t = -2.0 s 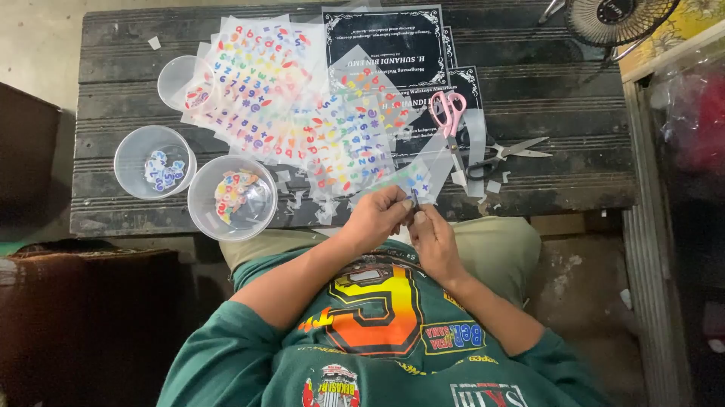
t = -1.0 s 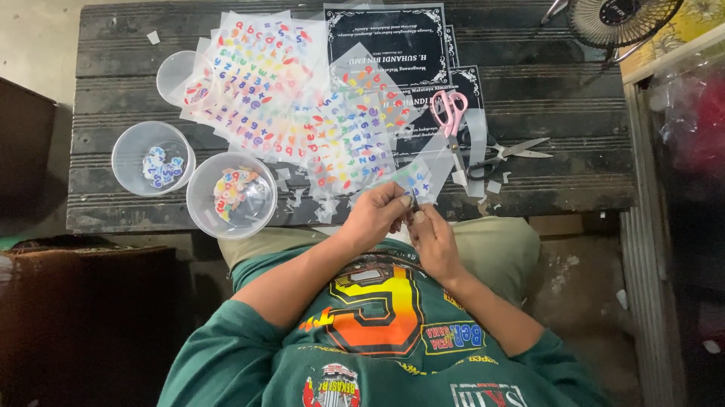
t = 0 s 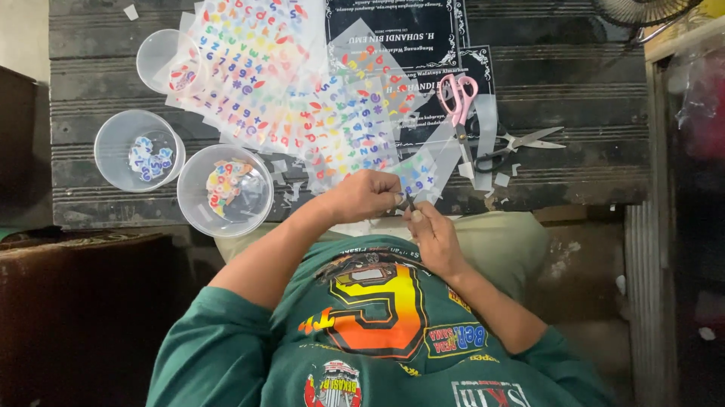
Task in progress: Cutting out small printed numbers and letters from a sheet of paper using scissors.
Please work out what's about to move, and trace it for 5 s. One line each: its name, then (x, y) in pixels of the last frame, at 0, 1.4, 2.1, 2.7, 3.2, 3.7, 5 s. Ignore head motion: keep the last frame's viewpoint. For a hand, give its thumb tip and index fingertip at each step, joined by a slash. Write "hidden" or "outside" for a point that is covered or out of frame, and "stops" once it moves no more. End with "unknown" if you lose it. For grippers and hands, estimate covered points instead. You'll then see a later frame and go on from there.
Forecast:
printed strip of letters and numbers: (410, 177) (404, 179) (404, 179) (404, 179) (404, 179) (403, 180) (390, 155)
small dark thread snips: (410, 206) (438, 207) (441, 208) (444, 208) (450, 191) (441, 193) (425, 198)
small blue number cutout: hidden (304, 175) (153, 165) hidden hidden hidden hidden
left hand: (396, 195)/(390, 203) (305, 177)/(306, 183) (159, 166)/(167, 169) (275, 166)/(272, 150) (369, 200)/(362, 182) (376, 199)/(367, 184) (387, 189)/(377, 175)
right hand: (418, 210)/(404, 223) (439, 192)/(429, 194) (444, 190)/(435, 193) (452, 186)/(440, 188) (443, 185)/(439, 189) (433, 190)/(426, 187) (422, 202)/(409, 208)

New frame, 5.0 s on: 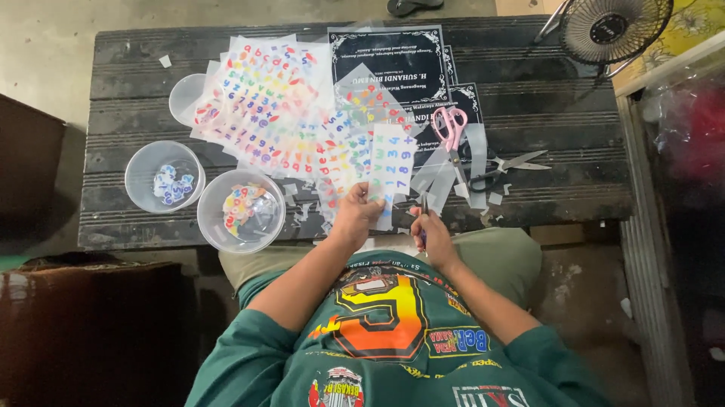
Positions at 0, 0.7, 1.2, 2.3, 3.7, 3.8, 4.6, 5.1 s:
printed strip of letters and numbers: (391, 172) (369, 164) (358, 144) (373, 178) (396, 191) stops
left hand: (389, 202)/(380, 190) (370, 173)/(373, 175) (360, 154)/(351, 145) (378, 188)/(374, 186) (402, 198)/(396, 193) (401, 199)/(397, 194) stops
right hand: (422, 216)/(410, 222) (434, 213)/(417, 214) (433, 213)/(416, 204) (432, 219)/(421, 219) (423, 214)/(404, 226) stops

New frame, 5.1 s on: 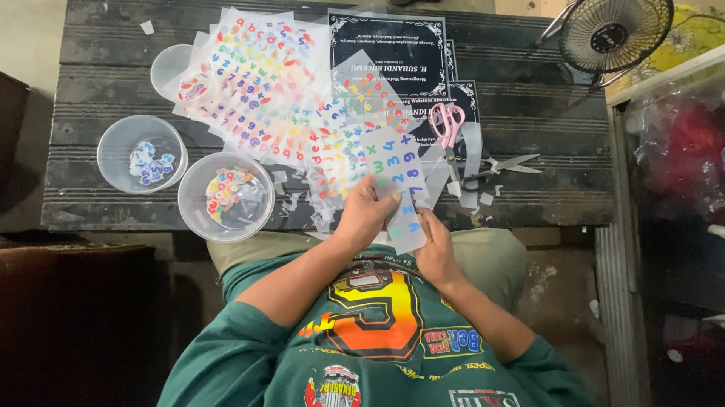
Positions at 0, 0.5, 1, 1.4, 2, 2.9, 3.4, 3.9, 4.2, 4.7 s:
printed strip of letters and numbers: (395, 185) (395, 186) (396, 187) (397, 187) (398, 187) (388, 179) (415, 181) (416, 185) (405, 176) (388, 159)
small dark thread snips: (416, 207) (415, 207) (415, 207) (416, 208) (415, 207) (436, 211) (428, 217) (430, 218) (432, 219) (404, 231)
left hand: (398, 189)/(395, 186) (398, 190)/(395, 188) (398, 194)/(394, 191) (399, 196)/(396, 192) (397, 194)/(394, 190) (384, 191)/(386, 187) (385, 189)/(382, 181) (400, 202)/(393, 204) (392, 196)/(390, 196) (380, 183)/(380, 183)
right hand: (416, 214)/(402, 222) (418, 214)/(403, 223) (417, 215)/(402, 224) (419, 214)/(403, 226) (418, 215)/(403, 228) (428, 215)/(416, 213) (424, 189)/(426, 193) (417, 196)/(418, 206) (449, 198)/(414, 213) (408, 219)/(390, 224)

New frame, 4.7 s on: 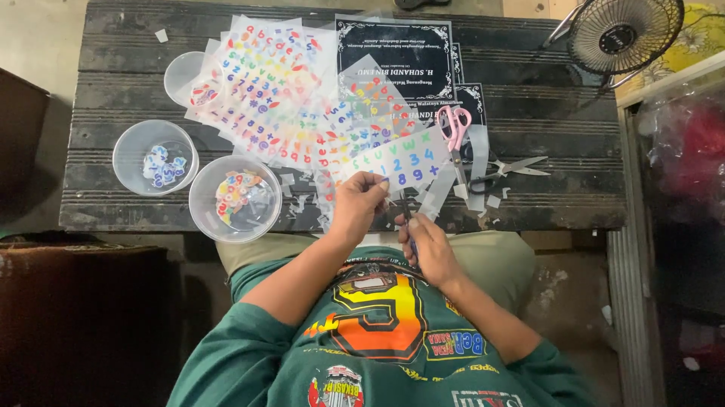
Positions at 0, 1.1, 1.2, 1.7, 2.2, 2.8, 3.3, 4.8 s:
printed strip of letters and numbers: (394, 161) (408, 171) (409, 170) (409, 168) (409, 168) (409, 168) (410, 170) (413, 176)
small dark thread snips: (410, 232) (405, 207) stops
left hand: (386, 184)/(386, 185) (399, 192)/(398, 193) (397, 191)/(397, 193) (399, 191)/(399, 194) (399, 191)/(399, 194) (395, 189)/(396, 193) (397, 193)/(396, 196) (395, 200)/(401, 199)

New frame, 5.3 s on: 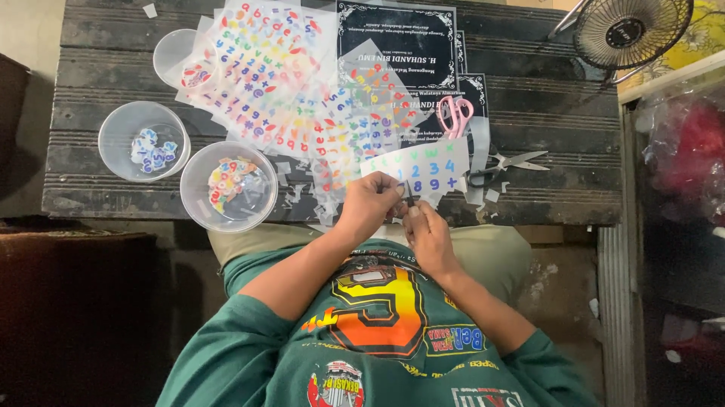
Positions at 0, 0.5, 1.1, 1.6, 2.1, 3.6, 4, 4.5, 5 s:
printed strip of letters and numbers: (415, 170) (413, 171) (415, 172) (415, 167) (307, 140) stops
small dark thread snips: (409, 198) (410, 197) (409, 196) (410, 193) (412, 196) (424, 177) (428, 178) (410, 197) (402, 195)
small blue number cutout: hidden hidden hidden hidden (380, 185) (401, 182) (403, 189) (398, 175) (394, 175)
left hand: (399, 192)/(402, 192) (398, 194)/(401, 195) (399, 193)/(402, 195) (397, 197)/(400, 194) (380, 183)/(378, 184) (396, 178)/(399, 182) (400, 188)/(398, 190) (391, 174)/(391, 176) (393, 176)/(394, 180)
right hand: (416, 205)/(402, 223) (416, 206)/(404, 227) (417, 204)/(404, 225) (416, 201)/(406, 221) (415, 199)/(403, 204) (407, 184)/(408, 176) (412, 186)/(414, 176) (419, 193)/(395, 211) (411, 199)/(395, 221)

